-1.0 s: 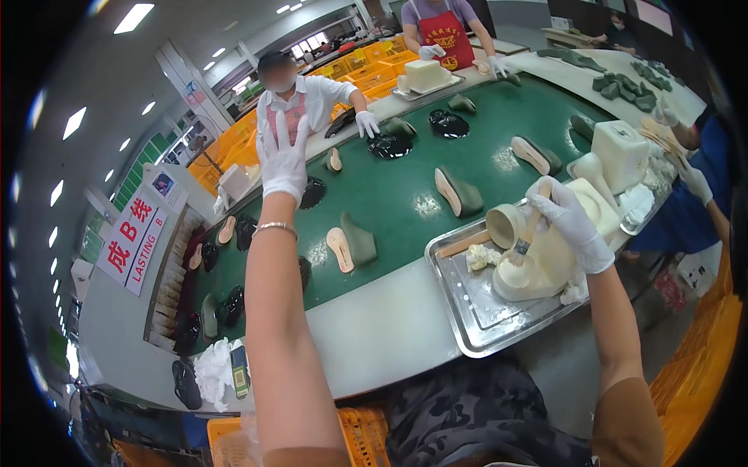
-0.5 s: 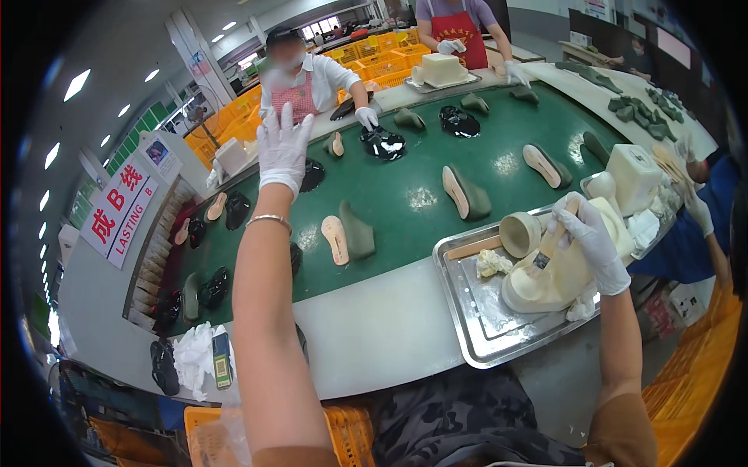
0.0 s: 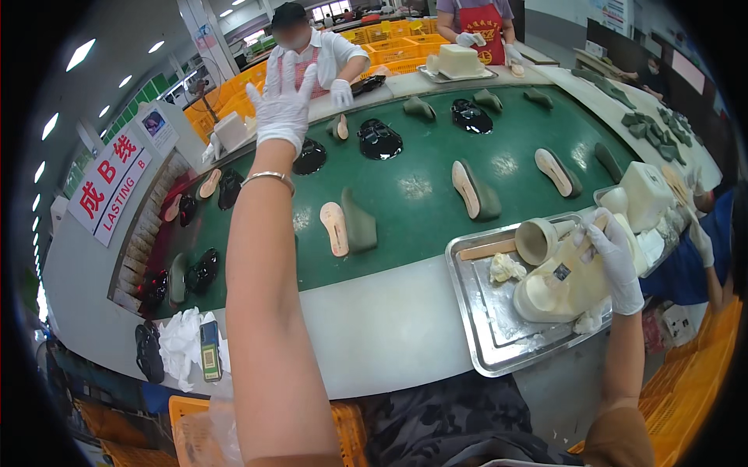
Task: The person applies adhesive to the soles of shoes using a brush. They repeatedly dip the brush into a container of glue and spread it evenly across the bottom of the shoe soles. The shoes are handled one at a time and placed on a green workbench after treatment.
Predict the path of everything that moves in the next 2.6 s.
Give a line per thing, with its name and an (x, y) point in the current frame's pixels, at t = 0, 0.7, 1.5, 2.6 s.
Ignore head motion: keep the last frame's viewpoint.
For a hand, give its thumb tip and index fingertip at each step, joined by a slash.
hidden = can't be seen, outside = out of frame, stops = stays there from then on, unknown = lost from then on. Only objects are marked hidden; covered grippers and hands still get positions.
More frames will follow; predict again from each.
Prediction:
left hand: (291, 95)/(312, 65) (277, 129)/(294, 95) (409, 261)/(401, 220) (298, 128)/(323, 74)

